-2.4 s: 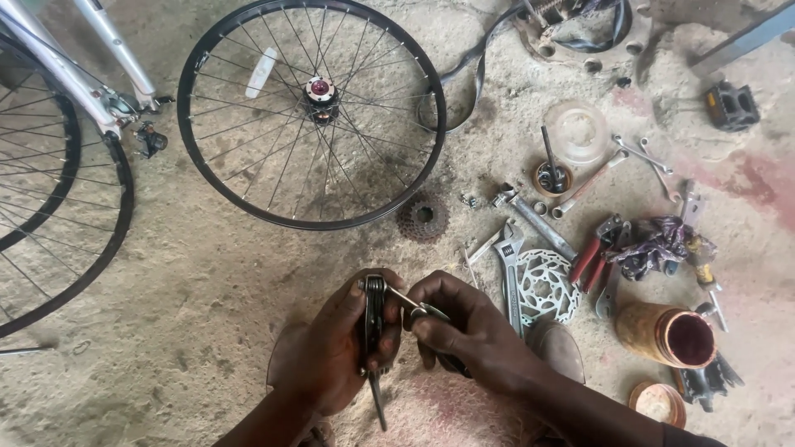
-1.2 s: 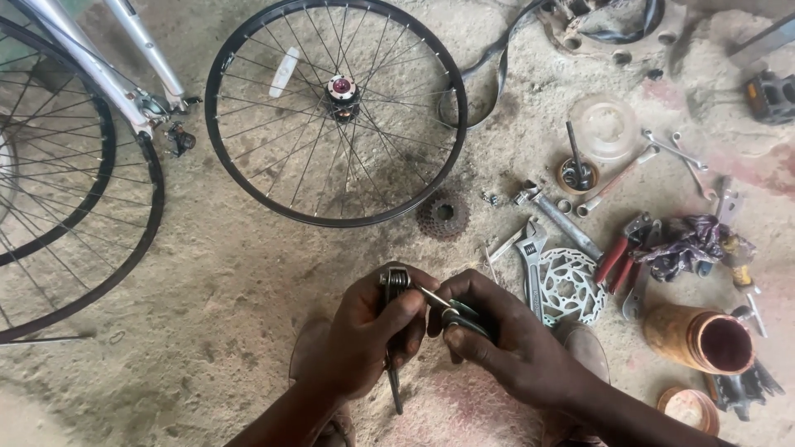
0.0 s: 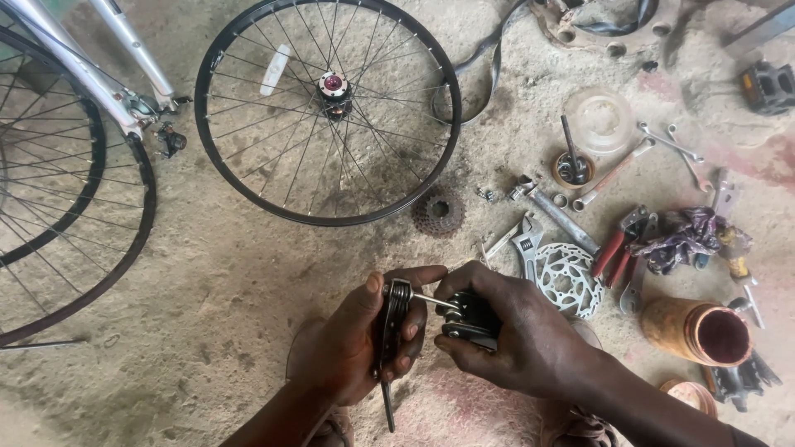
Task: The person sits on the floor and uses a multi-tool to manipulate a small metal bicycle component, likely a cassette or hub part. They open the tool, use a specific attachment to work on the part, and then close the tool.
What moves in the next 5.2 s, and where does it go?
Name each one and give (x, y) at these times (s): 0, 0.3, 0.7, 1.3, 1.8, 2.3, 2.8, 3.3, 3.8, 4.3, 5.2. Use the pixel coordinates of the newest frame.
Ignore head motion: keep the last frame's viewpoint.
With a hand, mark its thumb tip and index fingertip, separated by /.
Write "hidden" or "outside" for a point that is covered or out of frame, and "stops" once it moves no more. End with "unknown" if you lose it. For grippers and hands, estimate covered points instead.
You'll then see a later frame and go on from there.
silver folding hex key set: (391, 329) (393, 329) (395, 322) (395, 325) (419, 340) (411, 325) (414, 320) (416, 315) stops
black folding multi-tool: (470, 318) (474, 320) (461, 330) (455, 337) (472, 302) (482, 299) (464, 318) (460, 327) (459, 324) (451, 324) (452, 313)
left hand: (370, 271)/(437, 272) (371, 275)/(438, 290) (368, 280)/(426, 300) (364, 279)/(429, 297) (400, 299)/(447, 331) (384, 283)/(427, 307) (401, 300)/(440, 268) (402, 305)/(430, 302) (399, 303)/(428, 297) (400, 303)/(425, 295) (387, 287)/(424, 300)
right hand: (451, 343)/(450, 306) (458, 347)/(459, 303) (441, 329)/(437, 314) (441, 325)/(438, 313) (486, 264)/(440, 280) (472, 280)/(458, 262) (456, 278)/(425, 277) (458, 288)/(428, 278) (456, 281)/(428, 275) (452, 282)/(429, 280) (443, 298)/(450, 269)

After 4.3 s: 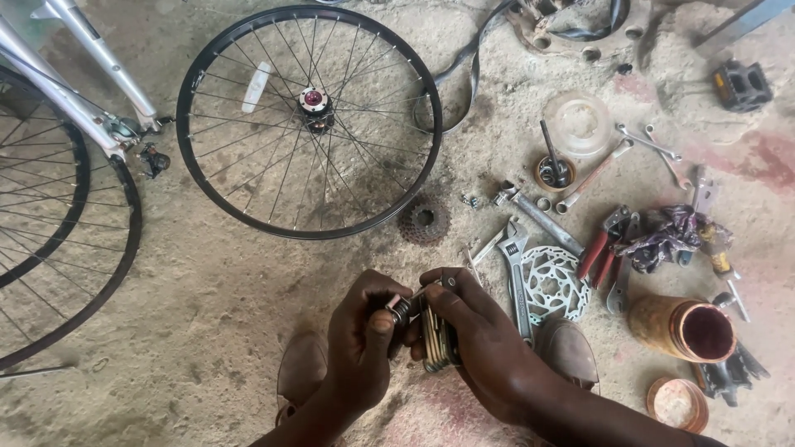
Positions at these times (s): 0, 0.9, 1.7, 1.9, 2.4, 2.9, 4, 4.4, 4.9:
silver folding hex key set: (397, 318) (397, 321) (392, 322) (397, 325) (397, 325) (400, 325) (387, 307) (380, 287) (382, 282)
black folding multi-tool: (437, 330) (439, 319) (439, 339) (439, 334) (438, 331) (425, 318) (397, 313) (391, 288) (389, 290)
left hand: (383, 312)/(409, 302) (372, 296)/(410, 307) (367, 295)/(407, 309) (372, 300)/(417, 289) (370, 297)/(424, 273) (372, 292)/(414, 265) (380, 288)/(389, 307) (376, 281)/(373, 291) (385, 282)/(380, 278)
right hand: (437, 288)/(415, 286) (429, 304)/(436, 274) (438, 313)/(424, 296) (432, 309)/(427, 288) (431, 312)/(425, 296) (421, 294)/(416, 291) (400, 295)/(403, 289) (398, 282)/(397, 279) (396, 280)/(393, 274)

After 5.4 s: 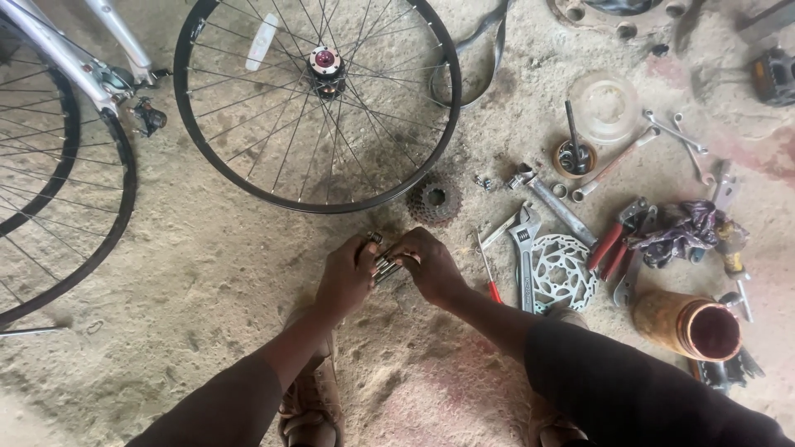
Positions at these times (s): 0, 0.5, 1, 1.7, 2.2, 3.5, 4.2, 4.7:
silver folding hex key set: (374, 255) (374, 263) (369, 273) (385, 264) (377, 274) (387, 262) stops
black folding multi-tool: (389, 267) (418, 273) (430, 286) (412, 295) (429, 291) (410, 295) (412, 296) (406, 303)
left hand: (371, 246)/(377, 258) (364, 240)/(385, 244) (357, 240)/(393, 253) (374, 254)/(398, 252) (365, 245)/(397, 245) (377, 259)/(405, 253) (376, 260)/(391, 228) (391, 275)/(397, 235)
right hand: (396, 259)/(392, 256) (419, 236)/(422, 247) (426, 263)/(420, 246) (387, 329)/(404, 269) (424, 271)/(419, 249) (400, 320)/(402, 281) (396, 321)/(394, 291) (378, 321)/(391, 288)

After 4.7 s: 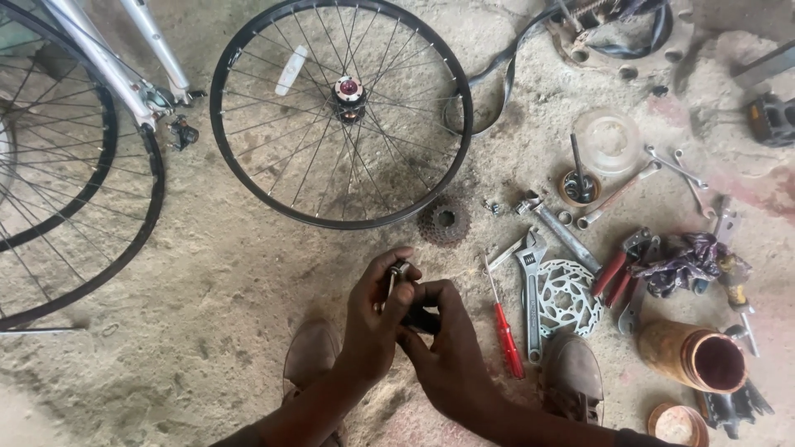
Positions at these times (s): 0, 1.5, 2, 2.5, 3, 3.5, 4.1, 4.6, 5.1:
silver folding hex key set: (400, 276) (414, 314) (418, 316) (418, 319) (418, 330) (399, 330) (393, 331) (398, 333) (389, 328)
black folding multi-tool: (419, 318) (396, 353) (397, 355) (397, 357) (394, 364) (376, 359) (370, 359) (371, 362) (362, 360)
small silver combination wrench: (504, 256) (504, 256) (504, 256) (504, 256) (504, 256) (504, 256) (504, 256) (512, 251) (484, 294)
left hand: (408, 288)/(412, 254) (404, 329)/(424, 287) (407, 329)/(412, 298) (407, 329)/(414, 304) (406, 336)/(415, 316) (381, 330)/(397, 312) (375, 332)/(386, 312) (375, 329)/(389, 310) (359, 319)/(378, 296)
right hand: (392, 335)/(405, 303) (429, 298)/(424, 296) (433, 298)/(428, 299) (430, 301)/(427, 307) (433, 303)/(423, 326) (458, 296)/(454, 304) (486, 274)/(481, 281) (474, 279)/(474, 267) (453, 291)/(445, 279)

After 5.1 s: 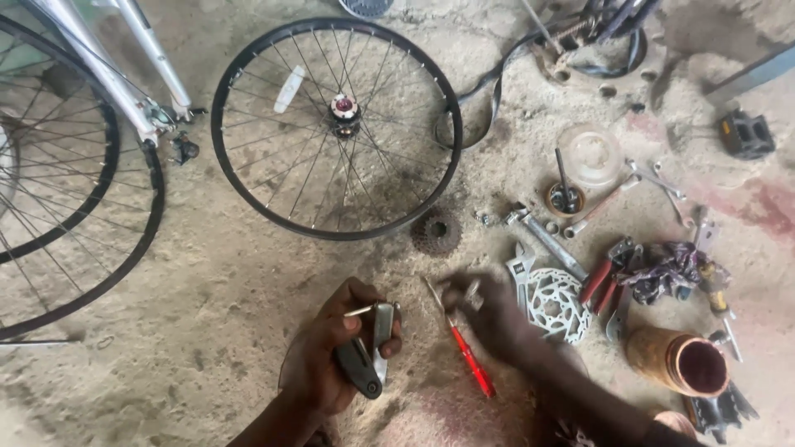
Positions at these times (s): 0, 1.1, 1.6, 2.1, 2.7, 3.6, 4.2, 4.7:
silver folding hex key set: (383, 333) (391, 345) (395, 341) (404, 344) (412, 356) (419, 340) (416, 341) (411, 335)
black folding multi-tool: (356, 365) (363, 371) (371, 375) (378, 381) (381, 378) (388, 371) (373, 347) (366, 343)
small silver combination wrench: (472, 296) (388, 333) (404, 329) (419, 322) (426, 323) (426, 331) (449, 342) (438, 335)
left hand: (354, 325)/(372, 303) (367, 324)/(391, 316) (375, 343)/(388, 320) (388, 351)/(393, 325) (396, 353)/(390, 340) (405, 335)/(402, 341) (430, 379)/(417, 337) (419, 358)/(417, 320)
right hand: (446, 299)/(437, 287) (419, 323)/(421, 319) (431, 323)/(420, 337) (421, 334)/(429, 330) (417, 346)/(424, 342) (423, 345)/(423, 333) (424, 358)/(434, 338) (438, 341)/(430, 340)

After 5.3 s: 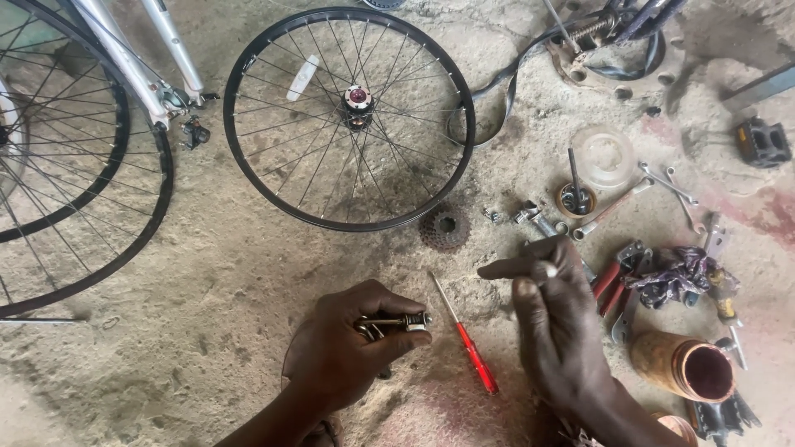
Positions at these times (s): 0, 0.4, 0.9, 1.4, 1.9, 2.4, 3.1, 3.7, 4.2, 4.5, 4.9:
silver folding hex key set: (415, 323) (414, 317) (429, 342) (432, 356) (374, 280) (444, 381) (386, 299) (383, 295) (372, 291) (370, 288) (381, 298)
black folding multi-tool: (370, 332) (370, 328) (380, 343) (384, 349) (337, 296) (398, 371) (347, 310) (347, 312) (339, 307) (338, 309) (353, 328)
small silver combination wrench: (537, 269) (519, 327) (495, 326) (459, 326) (418, 329) (470, 318) (408, 277) (416, 267) (413, 282) (409, 310) (428, 317)
left hand: (426, 342)/(416, 318) (423, 337)/(410, 320) (432, 359)/(421, 347) (439, 375)/(425, 355) (384, 294)/(372, 275) (452, 402)/(448, 381) (394, 310)/(383, 299) (394, 310)/(383, 292) (382, 305)/(372, 289) (381, 303)/(371, 286) (392, 314)/(384, 297)
right hand: (520, 277)/(482, 284) (533, 333)/(505, 336) (498, 320)/(476, 330) (469, 281)/(451, 282) (427, 414)/(422, 313) (488, 249)/(471, 262) (463, 325)/(437, 333) (429, 292)/(435, 281) (423, 309)/(428, 308) (421, 318)/(417, 329) (437, 300)/(437, 337)

